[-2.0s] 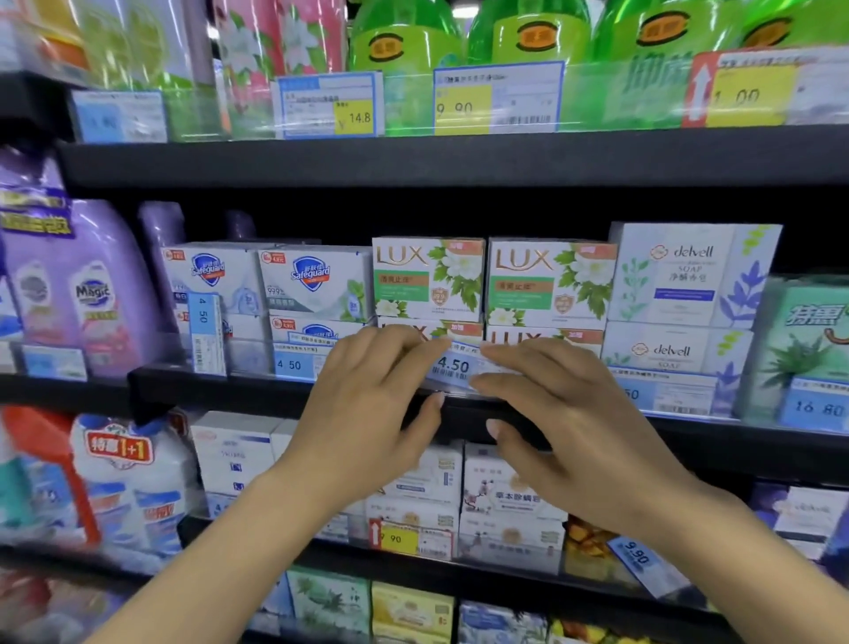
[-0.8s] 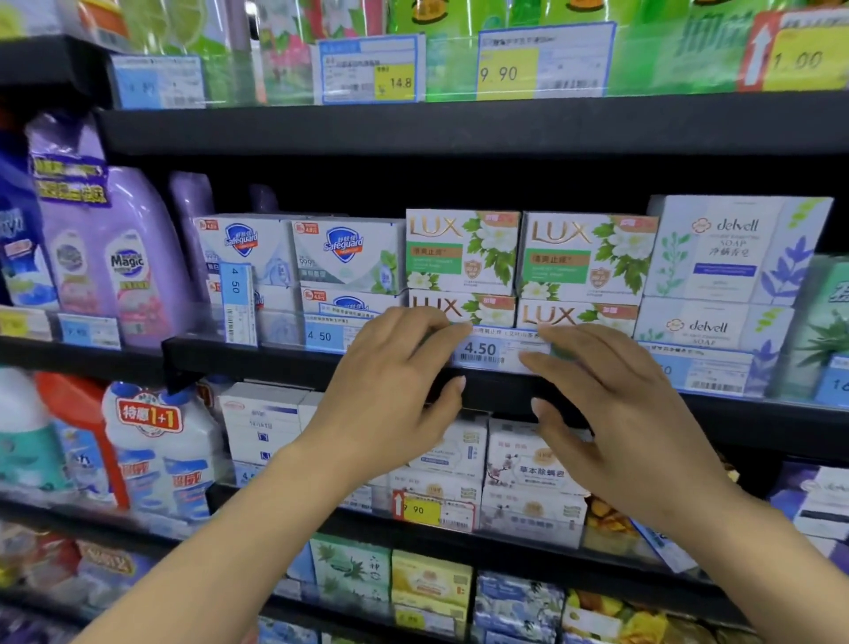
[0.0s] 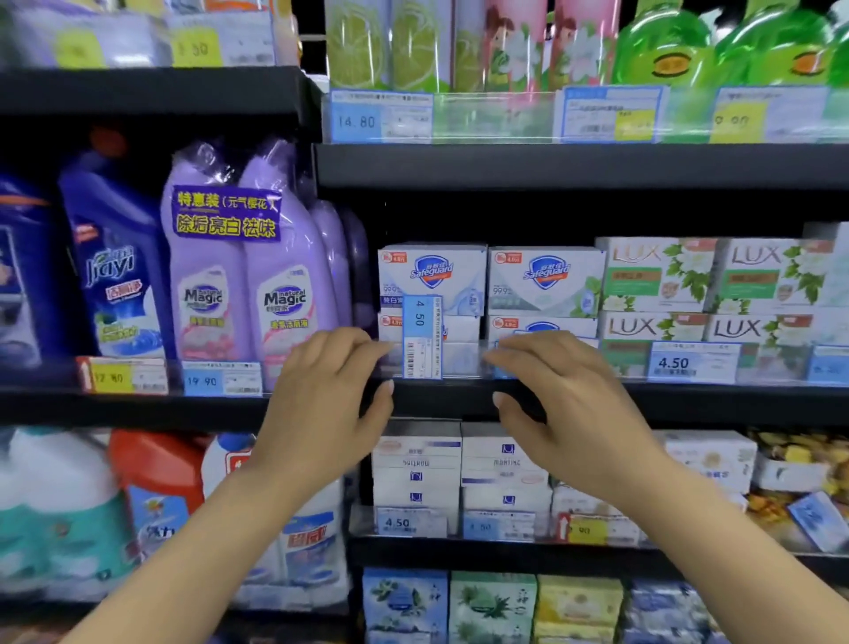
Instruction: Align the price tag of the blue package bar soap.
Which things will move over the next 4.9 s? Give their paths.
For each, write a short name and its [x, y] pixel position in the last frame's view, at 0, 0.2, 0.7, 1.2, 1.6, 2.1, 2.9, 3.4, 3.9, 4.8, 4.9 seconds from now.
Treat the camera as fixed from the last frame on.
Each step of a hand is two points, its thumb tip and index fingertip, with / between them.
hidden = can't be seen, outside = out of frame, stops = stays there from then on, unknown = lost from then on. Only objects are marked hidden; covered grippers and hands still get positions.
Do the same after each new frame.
blue and white 4.50 price tag: [422, 337] [422, 337] [423, 336] [424, 338] [424, 337] [432, 322] [410, 330] [399, 335] [406, 348] [404, 363] [405, 362]
left hand: [385, 380]/[382, 348] [370, 370]/[371, 346] [379, 371]/[369, 349] [378, 376]/[371, 351] [375, 366]/[371, 351] [376, 366]/[369, 357] [377, 373]/[373, 356] [374, 375]/[372, 355] [365, 376]/[373, 354] [340, 382]/[372, 340] [348, 371]/[377, 334]
right hand: [503, 390]/[493, 356] [480, 372]/[474, 343] [415, 351]/[462, 340] [432, 351]/[451, 345] [418, 351]/[449, 327] [442, 328]/[448, 331] [435, 322]/[425, 307] [416, 318]/[411, 319] [426, 331]/[421, 330] [430, 363]/[423, 334] [469, 365]/[461, 334]

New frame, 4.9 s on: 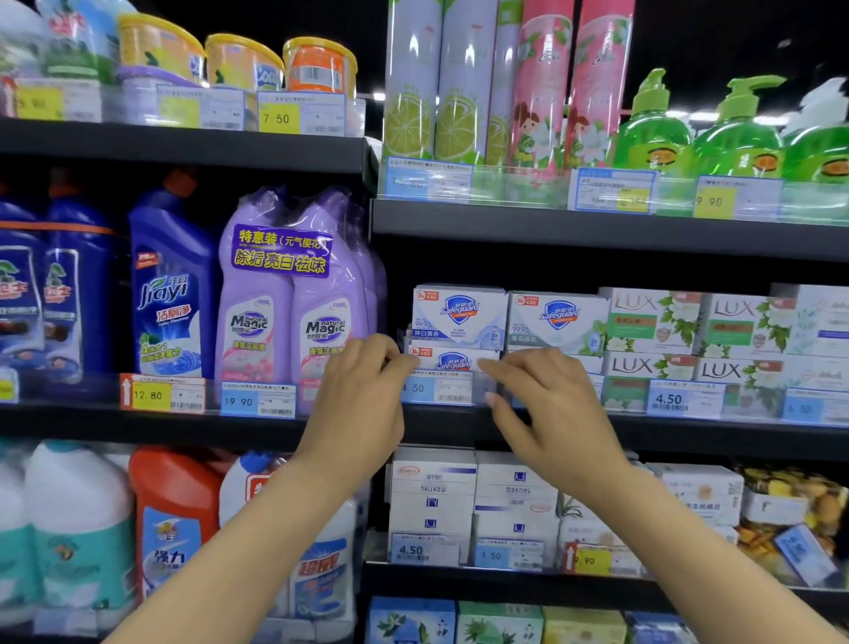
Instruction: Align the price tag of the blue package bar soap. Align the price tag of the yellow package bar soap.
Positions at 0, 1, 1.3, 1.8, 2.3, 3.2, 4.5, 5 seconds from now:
left hand: [380, 395]/[408, 362] [500, 387]/[516, 360] [513, 379]/[519, 358] [534, 365]/[525, 369] [514, 365]/[515, 368] [513, 379]/[526, 368] [467, 483]/[466, 449] [418, 580]/[407, 551]
right hand: [495, 392]/[486, 364] [578, 389]/[564, 360] [572, 389]/[558, 362] [563, 388]/[550, 361] [595, 390]/[579, 365] [602, 383]/[579, 369] [599, 497]/[577, 471] [565, 604]/[548, 568]

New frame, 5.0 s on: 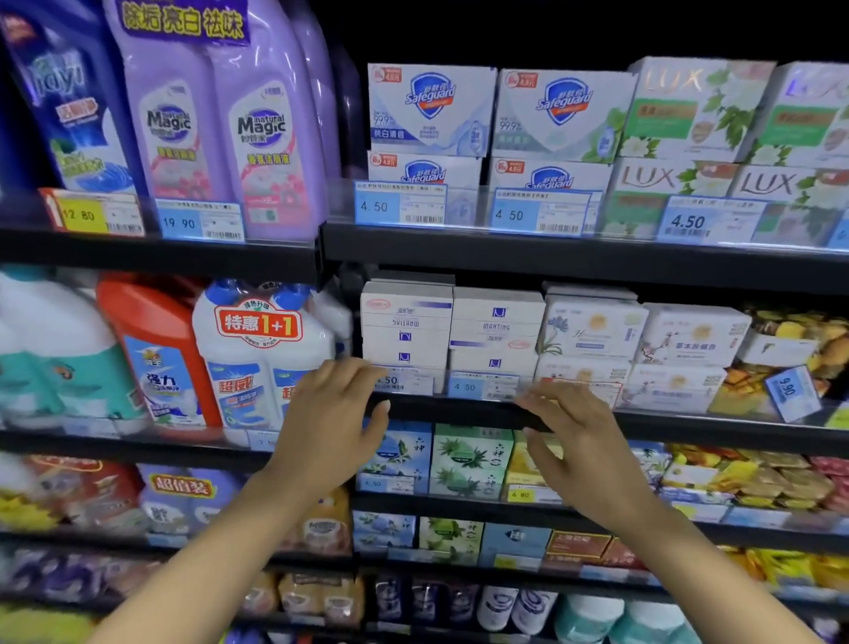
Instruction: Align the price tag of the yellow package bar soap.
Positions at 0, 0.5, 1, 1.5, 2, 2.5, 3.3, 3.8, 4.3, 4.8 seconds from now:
blue 9.90 price tag: [793, 393] [793, 393] [793, 393] [793, 393] [796, 394] [783, 396] [771, 405] [779, 396] [777, 398] [769, 410]
left hand: [385, 403]/[378, 380] [506, 422]/[494, 401] [655, 438]/[632, 412] [751, 428]/[732, 399] [753, 424]/[733, 396] [740, 426]/[721, 397] [734, 429]/[729, 399] [751, 425]/[734, 402] [731, 437]/[724, 408] [741, 440]/[728, 403]
right hand: [529, 428]/[518, 399] [612, 453]/[604, 416] [753, 460]/[731, 427] [845, 432]/[825, 398] [840, 417]/[812, 379] [829, 410]/[801, 382] [819, 403]/[800, 401] [822, 395]/[810, 394] [821, 397]/[807, 384] [824, 403]/[780, 391]

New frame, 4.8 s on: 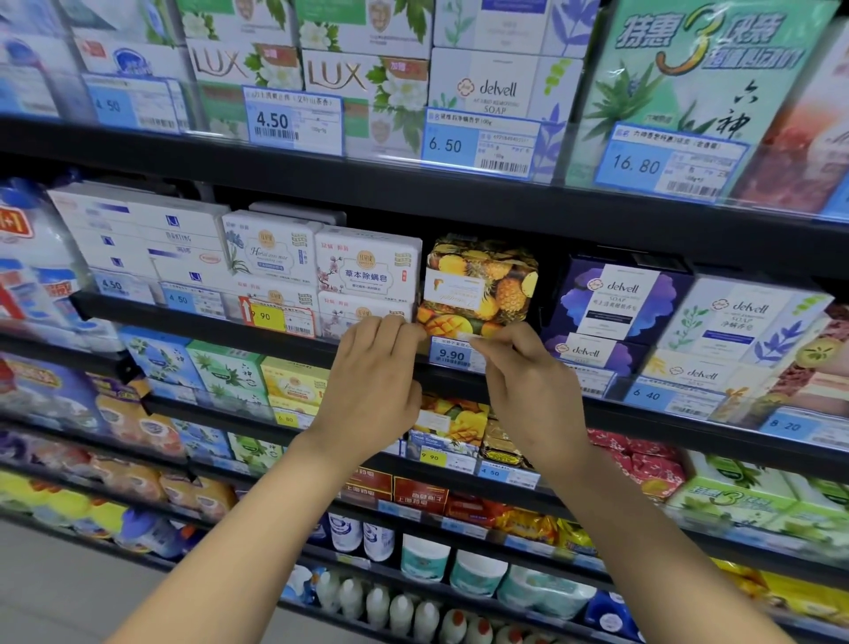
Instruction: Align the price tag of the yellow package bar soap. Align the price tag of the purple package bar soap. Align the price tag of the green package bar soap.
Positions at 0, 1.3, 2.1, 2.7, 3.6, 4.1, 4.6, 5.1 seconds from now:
left hand: [406, 380]/[415, 343] [511, 416]/[522, 383] [758, 469]/[754, 428] outside outside outside outside outside
right hand: [494, 351]/[475, 338] [602, 443]/[590, 408] outside outside outside outside outside outside

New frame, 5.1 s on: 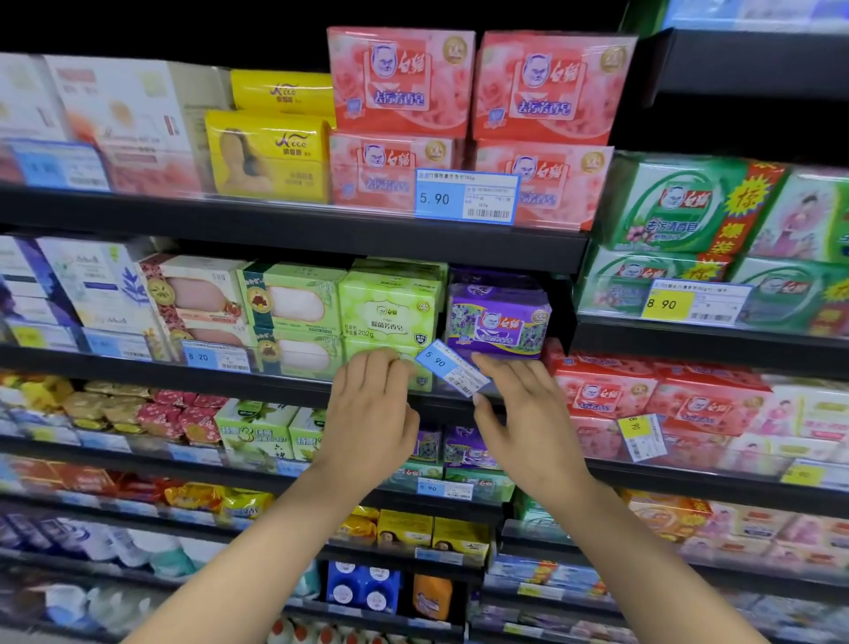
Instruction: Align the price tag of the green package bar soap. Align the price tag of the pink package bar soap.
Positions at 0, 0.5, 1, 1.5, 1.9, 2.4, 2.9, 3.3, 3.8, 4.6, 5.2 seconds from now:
blue and white 5.90 price tag: [452, 368] [439, 377] stops
left hand: [399, 410]/[403, 377] [399, 416]/[407, 364] [397, 413]/[403, 368] [392, 417]/[405, 369] [392, 418]/[402, 367] [393, 418]/[404, 369] [393, 420]/[401, 371] [389, 425]/[401, 375] [419, 441]/[429, 396] [621, 479]/[608, 436] [614, 479]/[586, 438]
right hand: [480, 392]/[474, 353] [475, 396]/[458, 365] [471, 410]/[455, 387] [477, 419]/[459, 392] [489, 435]/[470, 395] [485, 433]/[467, 399] [485, 435]/[468, 403] [485, 437]/[473, 402] [537, 501]/[533, 459] [722, 513]/[707, 467] [699, 486]/[675, 450]

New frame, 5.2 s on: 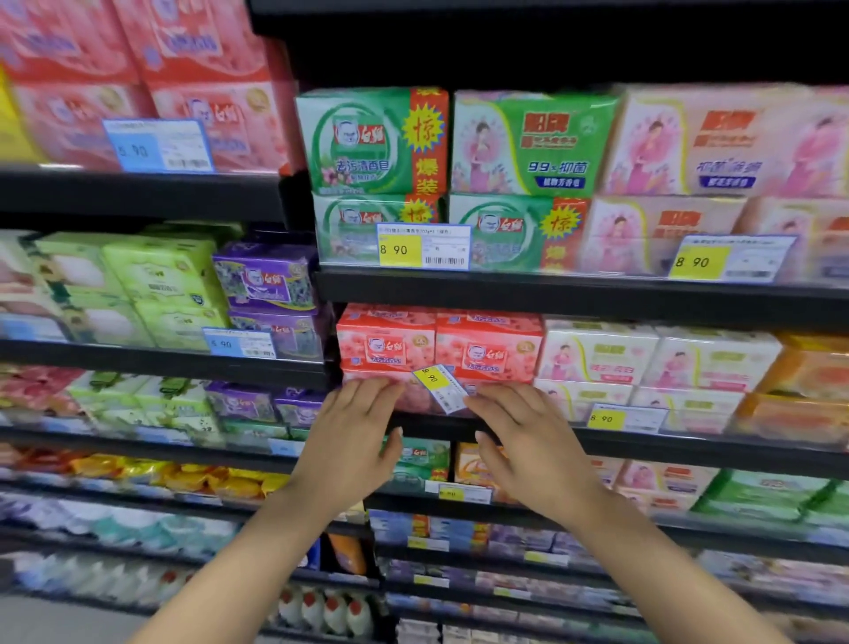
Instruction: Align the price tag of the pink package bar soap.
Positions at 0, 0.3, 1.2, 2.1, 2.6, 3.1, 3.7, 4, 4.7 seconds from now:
yellow and white price tag: [442, 388] [442, 388] [442, 388] [441, 388] [424, 393] [423, 399] [425, 393] [416, 400] [413, 401]
left hand: [399, 429]/[394, 393] [395, 433]/[397, 395] [386, 437]/[393, 395] [380, 428]/[395, 400] [377, 429]/[390, 395] [374, 436]/[389, 402] [368, 435]/[383, 403] [368, 427]/[383, 384] [377, 428]/[384, 384]
right hand: [482, 433]/[472, 400] [481, 438]/[469, 409] [472, 446]/[468, 420] [466, 430]/[466, 386] [456, 432]/[443, 390] [448, 403]/[443, 397] [477, 415]/[451, 389] [455, 419]/[439, 390] [451, 424]/[439, 395]

